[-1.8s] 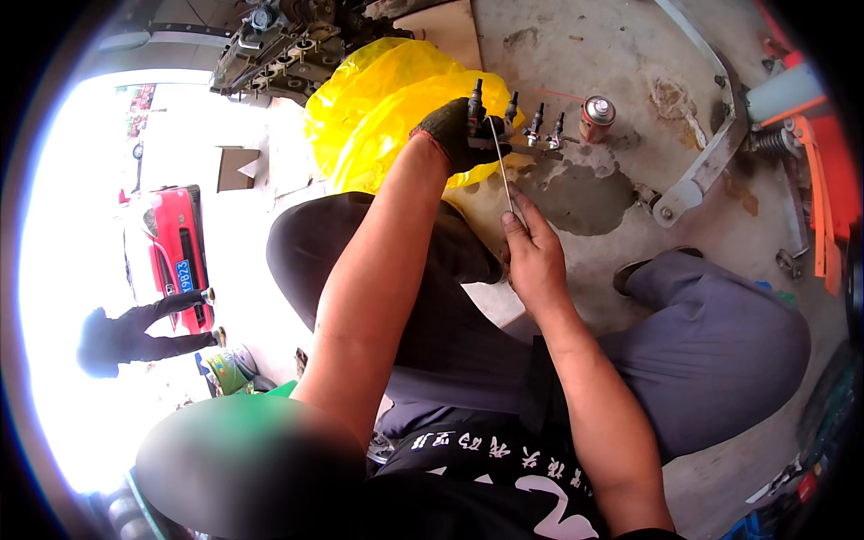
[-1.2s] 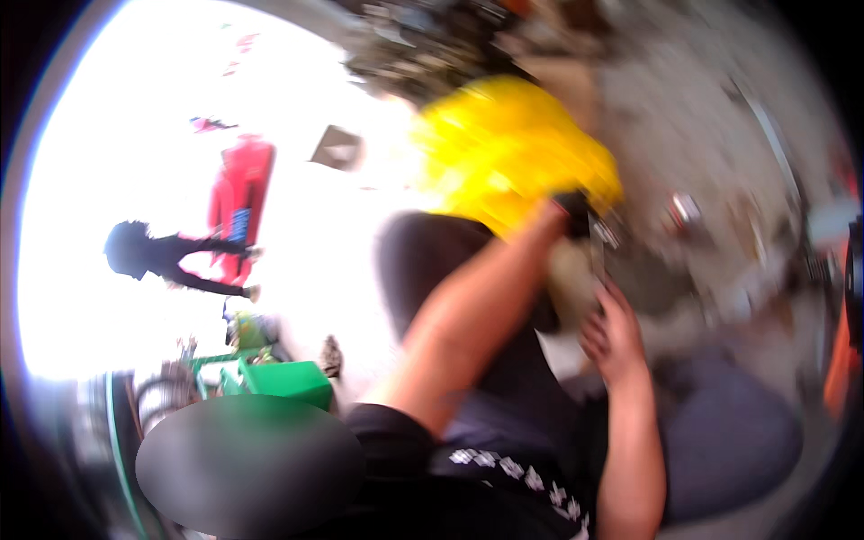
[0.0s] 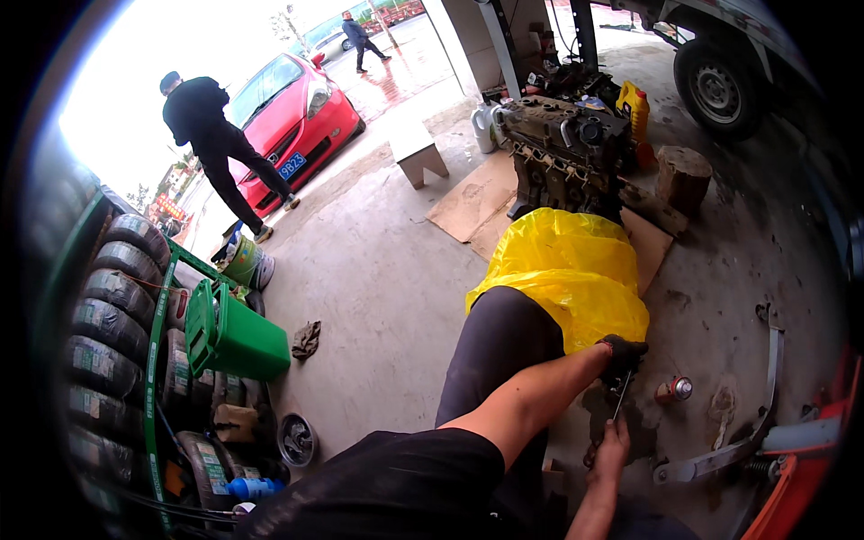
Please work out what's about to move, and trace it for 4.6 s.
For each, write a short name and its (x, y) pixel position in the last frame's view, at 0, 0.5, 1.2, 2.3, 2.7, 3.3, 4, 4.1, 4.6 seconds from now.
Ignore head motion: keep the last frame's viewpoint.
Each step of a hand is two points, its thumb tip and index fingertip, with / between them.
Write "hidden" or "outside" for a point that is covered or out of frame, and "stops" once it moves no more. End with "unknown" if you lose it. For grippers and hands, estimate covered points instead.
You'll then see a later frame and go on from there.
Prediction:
metal fuel rail with four injectors: (620, 383) (632, 367) (636, 387) (682, 370) (681, 371) (650, 354) (656, 351) (654, 354) (644, 363)
hooked pry tool with red and black handle: (618, 408) (646, 420) (652, 423) (765, 353) (760, 349) (692, 404) (685, 396) (685, 394) (674, 389)
left hand: (645, 347)/(638, 363) (647, 324)/(642, 341) (653, 382)/(651, 395) (681, 342)/(702, 345) (661, 354)/(683, 328) (648, 316)/(655, 284) (657, 320)/(662, 280) (655, 320)/(661, 280) (659, 320)/(657, 295)
right hand: (606, 422)/(611, 407) (622, 441)/(636, 427) (651, 440)/(661, 429) (715, 393)/(727, 395) (724, 377)/(725, 377) (678, 456)/(695, 415) (676, 448)/(688, 410) (674, 442)/(685, 404) (665, 437)/(679, 399)

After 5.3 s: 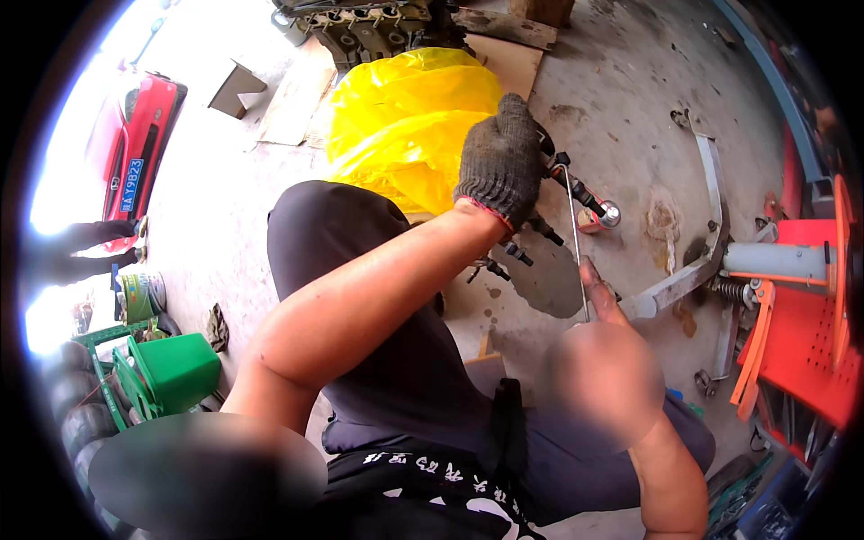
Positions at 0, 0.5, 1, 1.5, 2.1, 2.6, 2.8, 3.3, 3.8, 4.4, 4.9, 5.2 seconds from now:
metal fuel rail with four injectors: (532, 220) (539, 192) (568, 130) (538, 85) (542, 109) (581, 100) (593, 122) (575, 154) (544, 195) (551, 187) stops
hooked pry tool with red and black handle: (578, 256) (795, 229) (562, 189) (506, 54) (640, 213) (674, 223) (672, 238) (613, 232) (620, 228) (618, 216) (631, 233) (629, 233)
left hand: (530, 146)/(525, 125) (520, 65)/(564, 126) (506, 37)/(569, 64) (491, 84)/(507, 54) (524, 111)/(528, 61) (579, 121)/(584, 84) (586, 161)/(589, 96) (568, 181)/(580, 128) (562, 170)/(566, 129) (570, 168)/(580, 129) (576, 169)/(587, 134) (579, 172)/(594, 137)
right hand: (574, 352)/(571, 306) (757, 287)/(767, 241) (545, 232)/(584, 211) (438, 160)/(464, 159) (651, 266)/(661, 253) (691, 267)/(685, 266) (692, 275)/(686, 276) (619, 255)/(609, 267) (631, 260)/(639, 258) (640, 257)/(637, 253) (649, 270)/(638, 273) (648, 273)/(638, 274)

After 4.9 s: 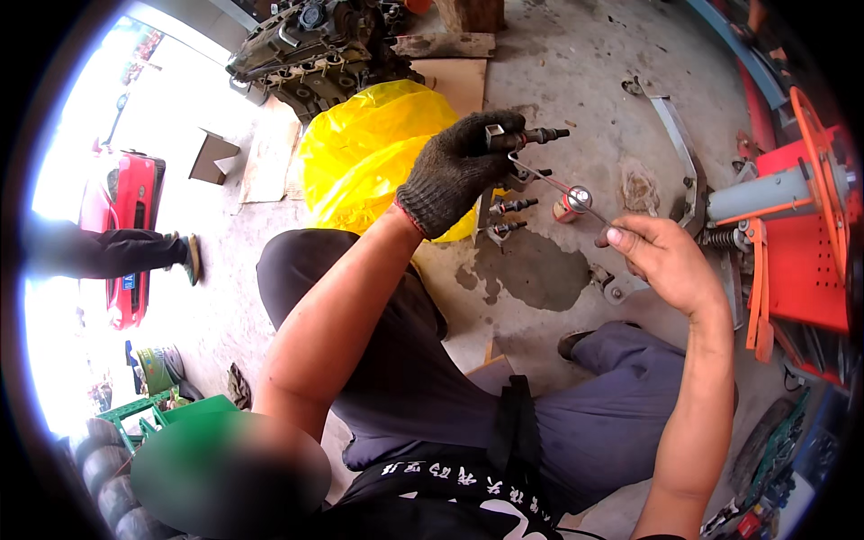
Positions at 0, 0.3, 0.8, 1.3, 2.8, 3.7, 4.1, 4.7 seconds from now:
metal fuel rail with four injectors: (498, 186) (498, 190) (507, 184) (511, 183) (506, 185) (499, 188) (511, 169) (514, 171)
hooked pry tool with red and black handle: (583, 205) (582, 206) (581, 205) (589, 208) (589, 223) (598, 217) (593, 206) (583, 216)
left hand: (514, 161)/(518, 126) (516, 163)/(523, 127) (513, 167)/(518, 129) (518, 166)/(517, 133) (509, 169)/(511, 142) (510, 159)/(518, 143) (514, 153)/(522, 133) (518, 171)/(518, 149)
right hand: (608, 235)/(603, 241) (608, 238)/(603, 242) (603, 231)/(603, 241) (611, 236)/(601, 246) (612, 255)/(603, 255) (634, 238)/(630, 215) (623, 232)/(620, 221) (604, 239)/(606, 242)

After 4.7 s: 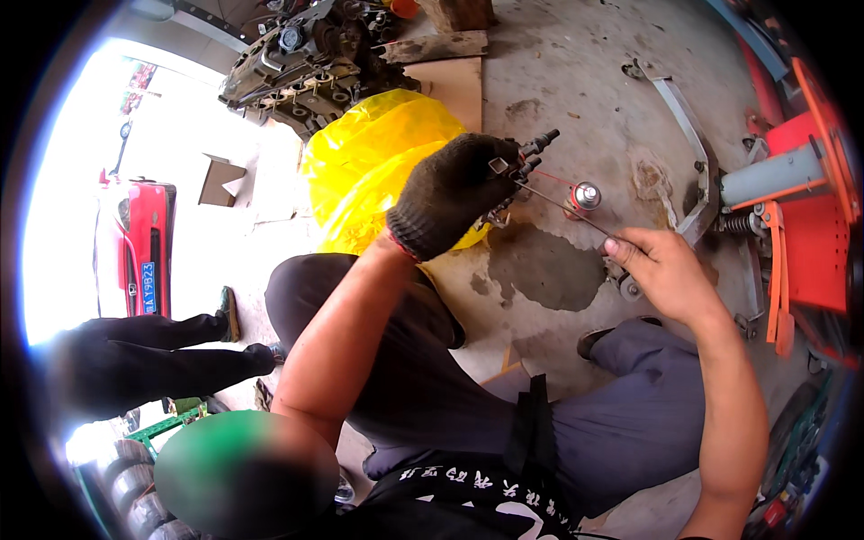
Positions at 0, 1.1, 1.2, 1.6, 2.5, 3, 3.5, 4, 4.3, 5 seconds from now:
metal fuel rail with four injectors: (510, 182) (499, 233) (506, 227) (511, 235) (517, 226) (509, 237) (508, 207) (461, 176) (453, 172) (458, 182)
hooked pry tool with red and black handle: (589, 221) (543, 259) (547, 261) (502, 277) (498, 266) (487, 270) (526, 267) (588, 278) (613, 301) (587, 245)
left hand: (514, 183)/(513, 159) (503, 184)/(508, 182) (500, 183)/(511, 180) (483, 205)/(483, 201) (482, 186)/(494, 195) (479, 195)/(484, 199) (445, 174)/(463, 172) (401, 127)/(422, 128) (431, 149)/(419, 120) (386, 135)/(411, 137)
right hand: (611, 246)/(615, 246) (555, 263)/(564, 269) (554, 264)/(563, 270) (507, 291)/(514, 284) (494, 283)/(492, 290) (480, 285)/(476, 289) (509, 293)/(512, 297) (564, 286)/(570, 289) (602, 293)/(606, 302) (592, 227)/(590, 233)

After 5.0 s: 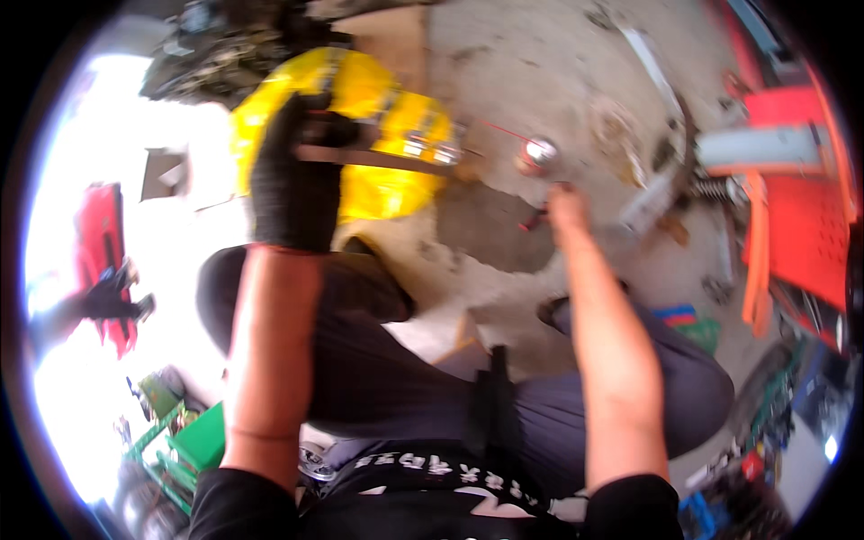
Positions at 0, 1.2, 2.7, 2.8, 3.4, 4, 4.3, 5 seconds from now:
metal fuel rail with four injectors: (378, 154) (492, 265) (532, 313) (533, 311) (491, 309) (466, 289) (469, 277) (461, 254)
hooked pry tool with red and black handle: (544, 211) hidden (547, 188) stops
left hand: (286, 110)/(318, 106) (490, 217)/(500, 171) (549, 249)/(550, 244) (554, 252)/(552, 240) (480, 441)/(506, 409) (461, 434)/(508, 395) (481, 427)/(502, 392) (473, 385)/(496, 362)
right hand: (551, 185)/(548, 191) (484, 284)/(496, 198) (528, 331)/(548, 265) (531, 328)/(552, 263) (535, 393)/(517, 365) (518, 407)/(501, 354) (529, 409)/(503, 338) (490, 331)/(523, 332)

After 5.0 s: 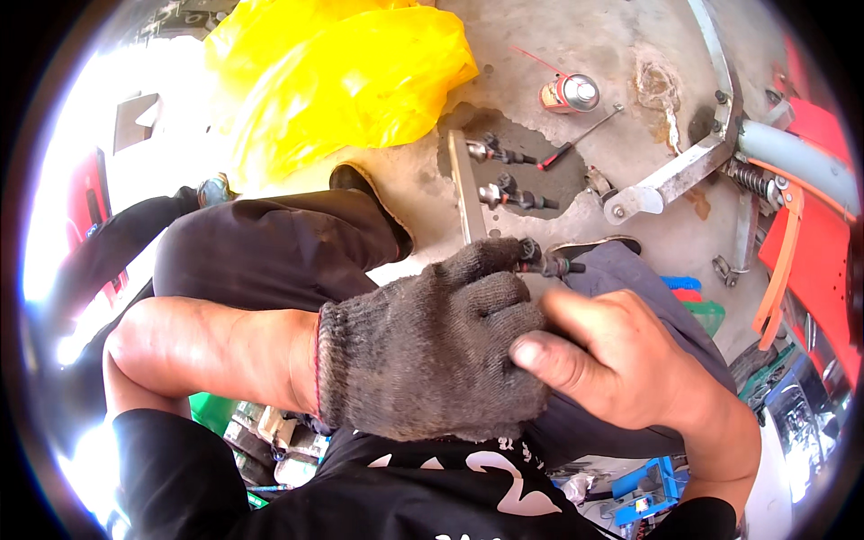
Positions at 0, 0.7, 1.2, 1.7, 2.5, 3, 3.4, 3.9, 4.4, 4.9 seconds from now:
metal fuel rail with four injectors: (481, 229) (471, 231) (479, 223) (494, 212) (493, 219) (485, 245) (501, 194) (498, 249) (507, 292) (476, 212)
left hand: (485, 396)/(514, 373) (486, 415)/(509, 402) (492, 437)/(524, 411) (470, 422)/(493, 409) (472, 384)/(487, 386) (512, 231)/(492, 230) (511, 190)/(489, 174) (528, 211)/(517, 201) (505, 315)/(537, 234) (547, 379)/(616, 304)
right hand: (516, 353)/(549, 337) (526, 381)/(555, 384) (529, 378)/(560, 378) (534, 363)/(540, 387) (526, 353)/(543, 381) (483, 354)/(529, 345) (496, 299)/(496, 340) (478, 345)/(508, 340) (542, 276)/(542, 323) (560, 357)/(532, 346)

